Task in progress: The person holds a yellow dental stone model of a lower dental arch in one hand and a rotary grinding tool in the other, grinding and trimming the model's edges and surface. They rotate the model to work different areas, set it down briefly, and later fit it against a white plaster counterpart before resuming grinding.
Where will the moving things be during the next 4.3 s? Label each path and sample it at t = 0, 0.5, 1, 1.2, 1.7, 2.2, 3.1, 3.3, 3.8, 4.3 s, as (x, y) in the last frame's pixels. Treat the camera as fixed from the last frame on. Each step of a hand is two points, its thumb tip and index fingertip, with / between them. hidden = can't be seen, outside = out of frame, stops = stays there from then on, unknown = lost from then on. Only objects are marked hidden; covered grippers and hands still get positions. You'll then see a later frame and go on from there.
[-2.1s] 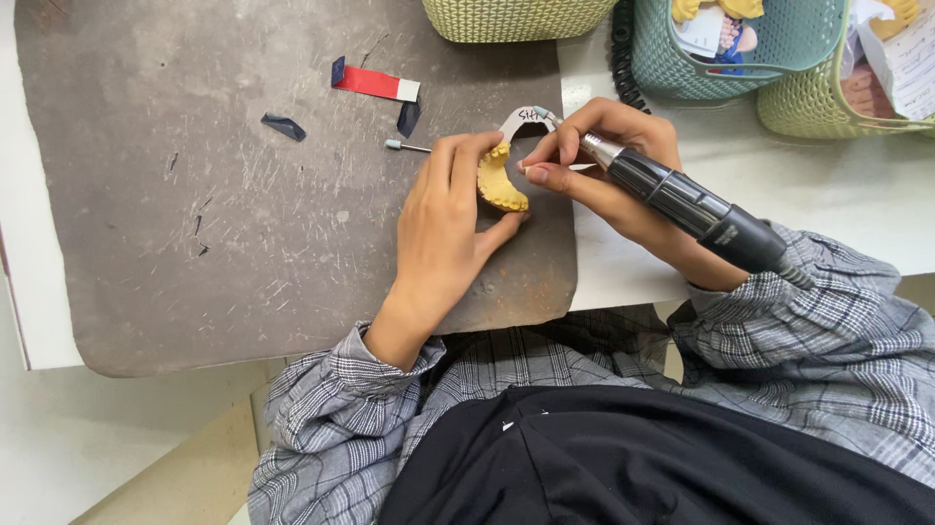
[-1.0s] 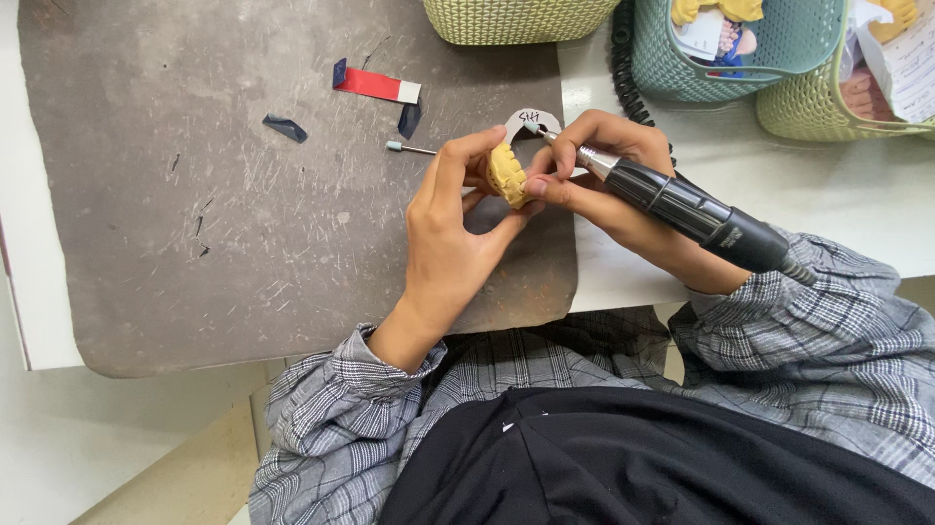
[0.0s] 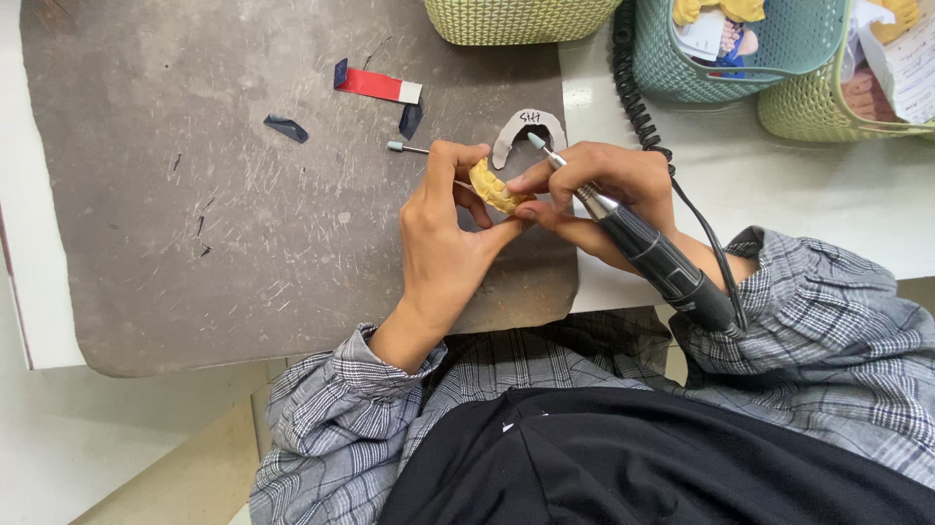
yellow dental arch model: (494, 190) (526, 175) (539, 204) (542, 203) (548, 210) (544, 225) (553, 218) (553, 218) (533, 201) (536, 203)
black rotary grinding tool: (643, 245) (689, 227) (702, 228) (697, 228) (698, 231) (709, 219) (720, 213) (721, 214) (691, 209) (696, 211)
small white tooth crown: hidden (532, 166) (535, 191) (536, 201) (538, 212) (540, 223) (540, 216) (542, 217) (530, 205) (526, 222)
left hand: (535, 213)/(479, 157) (548, 209)/(489, 145) (550, 224)/(531, 186) (546, 227)/(526, 188) (548, 239)/(536, 197) (548, 259)/(570, 249) (553, 239)/(525, 200) (552, 240)/(521, 203) (541, 229)/(510, 224) (547, 227)/(513, 227)
right hand: (529, 210)/(554, 200) (560, 187)/(602, 162) (573, 206)/(619, 174) (570, 208)/(611, 175) (570, 218)/(614, 187) (580, 213)/(623, 179) (584, 208)/(632, 171) (582, 208)/(633, 173) (561, 204)/(597, 169) (561, 207)/(601, 162)

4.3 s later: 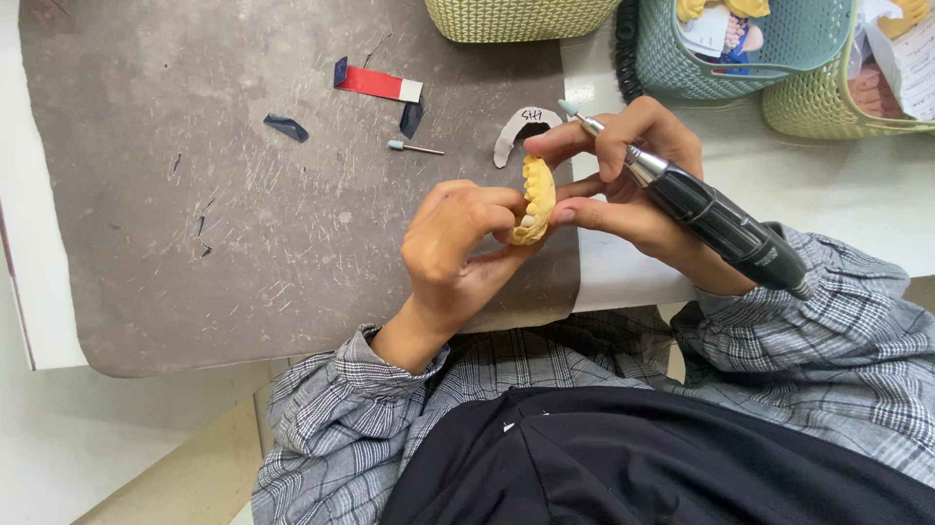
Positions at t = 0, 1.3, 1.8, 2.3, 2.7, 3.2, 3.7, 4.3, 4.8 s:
black rotary grinding tool: (700, 209) (703, 194) (704, 196) (706, 192) (706, 172) (706, 167) (703, 158) (706, 162) (710, 169)
small white tooth crown: (527, 220) (552, 191) (541, 187) (536, 193) (545, 191) (551, 183) (556, 180) (553, 182) (549, 185)
left hand: (549, 225)/(515, 225) (538, 213)/(478, 170) (544, 215)/(516, 171) (546, 214)/(529, 172) (545, 223)/(503, 177) (544, 225)/(508, 181) (550, 222)/(537, 170) (547, 212)/(541, 172) (538, 210)/(539, 171)
right hand: (563, 205)/(603, 160) (563, 205)/(605, 154) (566, 207)/(611, 157) (568, 201)/(607, 152) (576, 194)/(611, 151) (577, 178)/(605, 137) (578, 181)/(604, 138) (580, 179)/(610, 136) (581, 187)/(617, 148)

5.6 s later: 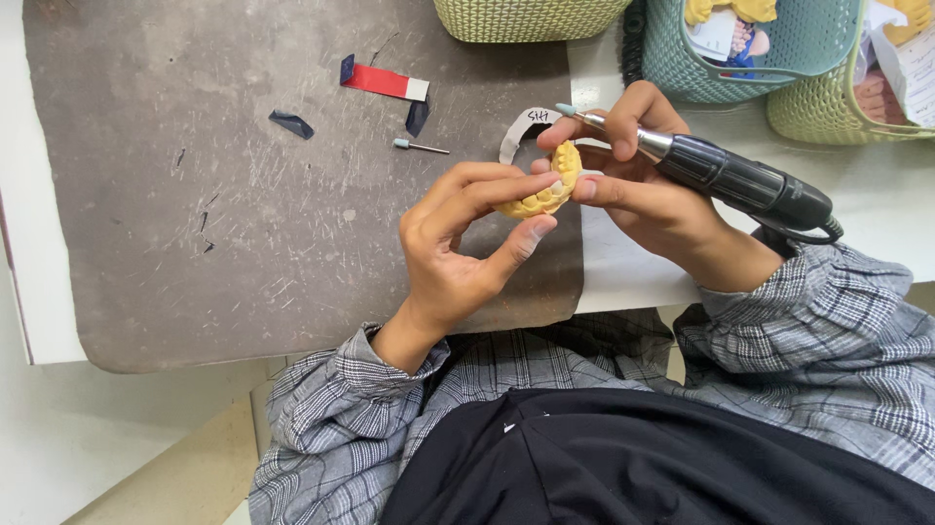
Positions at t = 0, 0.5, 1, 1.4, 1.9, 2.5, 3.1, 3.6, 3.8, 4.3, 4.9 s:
black rotary grinding tool: (713, 171) (714, 170) (704, 173) (704, 173) (698, 181) (702, 180) (710, 194) (707, 193) (709, 179) stops
small white tooth crown: (558, 187) (561, 189) (558, 193) (558, 192) (556, 191) (556, 193) (538, 198) (533, 209) (537, 212) (535, 202) (528, 194)
left hand: (546, 221)/(538, 180) (551, 229)/(535, 187) (554, 233)/(531, 192) (553, 232)/(530, 191) (554, 235)/(530, 191) (548, 226)/(527, 191) (527, 213)/(530, 186) (525, 202)/(522, 200) (527, 204)/(527, 200) (531, 206)/(523, 197) (518, 201)/(512, 195)
right hand: (585, 190)/(622, 151) (587, 188)/(620, 145) (578, 187)/(603, 158) (576, 188)/(602, 159) (569, 192)/(596, 166) (574, 190)/(604, 165) (569, 207)/(614, 160) (575, 203)/(611, 165) (583, 191)/(617, 157) (580, 188)/(617, 156) (578, 189)/(616, 150)

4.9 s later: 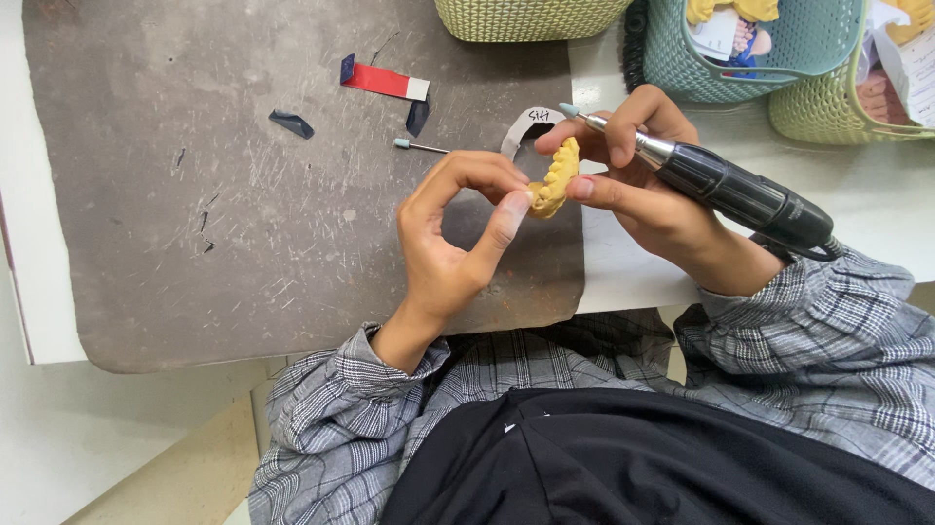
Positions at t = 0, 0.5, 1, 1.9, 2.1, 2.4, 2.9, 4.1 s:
yellow dental arch model: (555, 181) (520, 164) (510, 167) stops
black rotary grinding tool: (713, 181) (631, 234) (684, 220) (734, 204) (720, 214) (722, 221) (724, 199) (723, 192)
small white tooth crown: (529, 194) (505, 181) (519, 192) (546, 213) (543, 220) stops
left hand: (518, 201)/(513, 194) (501, 187)/(482, 181) (530, 213)/(526, 197) (544, 225)/(533, 204) (542, 229)/(528, 211) (545, 229)/(529, 213) stops
right hand: (579, 189)/(617, 149) (528, 204)/(558, 186) (566, 188)/(608, 177) (632, 183)/(593, 210) (598, 214)/(603, 208) (589, 231)/(606, 213) (591, 215)/(617, 190) (591, 212)/(615, 190)

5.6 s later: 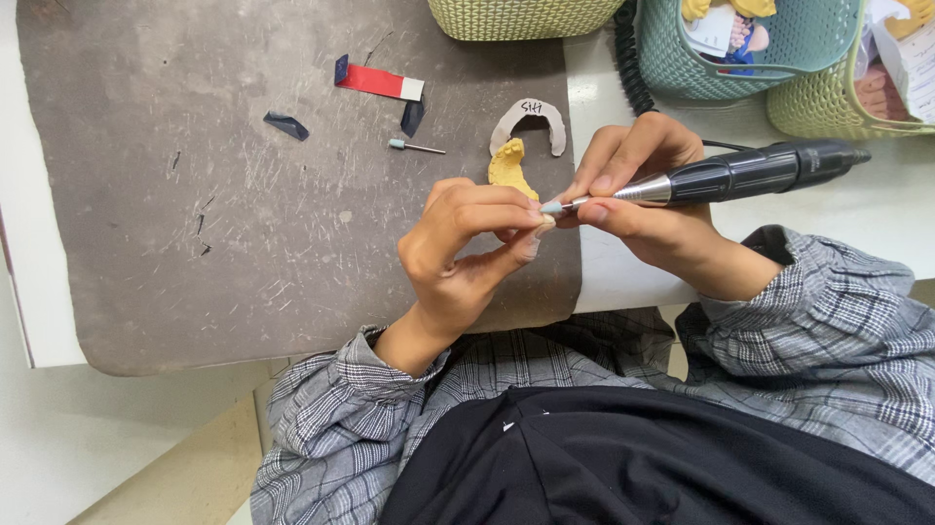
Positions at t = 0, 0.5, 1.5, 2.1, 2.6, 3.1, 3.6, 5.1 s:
black rotary grinding tool: (716, 178) (716, 180) (719, 167) (718, 177) (718, 182) (711, 186) (710, 188) (714, 219)
small white tooth crown: (546, 222) (546, 221) (540, 223) (540, 214) (537, 215) (529, 216) stops
left hand: (544, 229)/(530, 217) (543, 228)/(529, 216) (545, 234)/(528, 216) (539, 233)/(519, 212) (537, 226)/(520, 216) (523, 232)/(513, 214) (530, 228)/(507, 223) (523, 217)/(496, 181)
right hand: (589, 206)/(609, 182) (591, 207)/(612, 181) (624, 204)/(634, 177) (610, 212)/(625, 186) (603, 213)/(624, 195) (591, 221)/(611, 197) (586, 223)/(606, 199) (574, 222)/(601, 204)

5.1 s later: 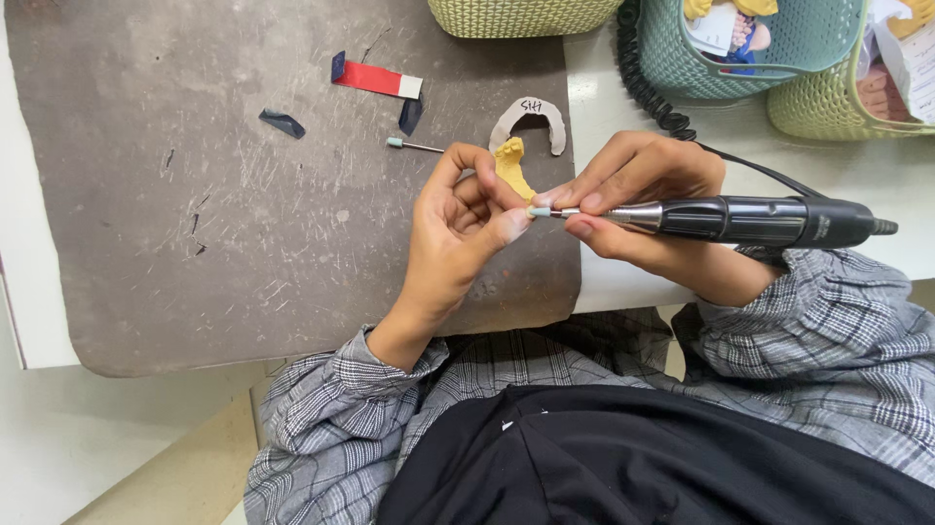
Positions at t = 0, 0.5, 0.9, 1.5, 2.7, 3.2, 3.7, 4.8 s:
black rotary grinding tool: (713, 219) (713, 214) (712, 212) (712, 209) (708, 171) (709, 169) (704, 165) (699, 157)
left hand: (521, 216)/(494, 179) (522, 215)/(492, 177) (520, 215)/(492, 183) (520, 216)/(493, 185) (521, 215)/(503, 189) (520, 213)/(502, 190) (521, 216)/(502, 192) (526, 228)/(511, 204)

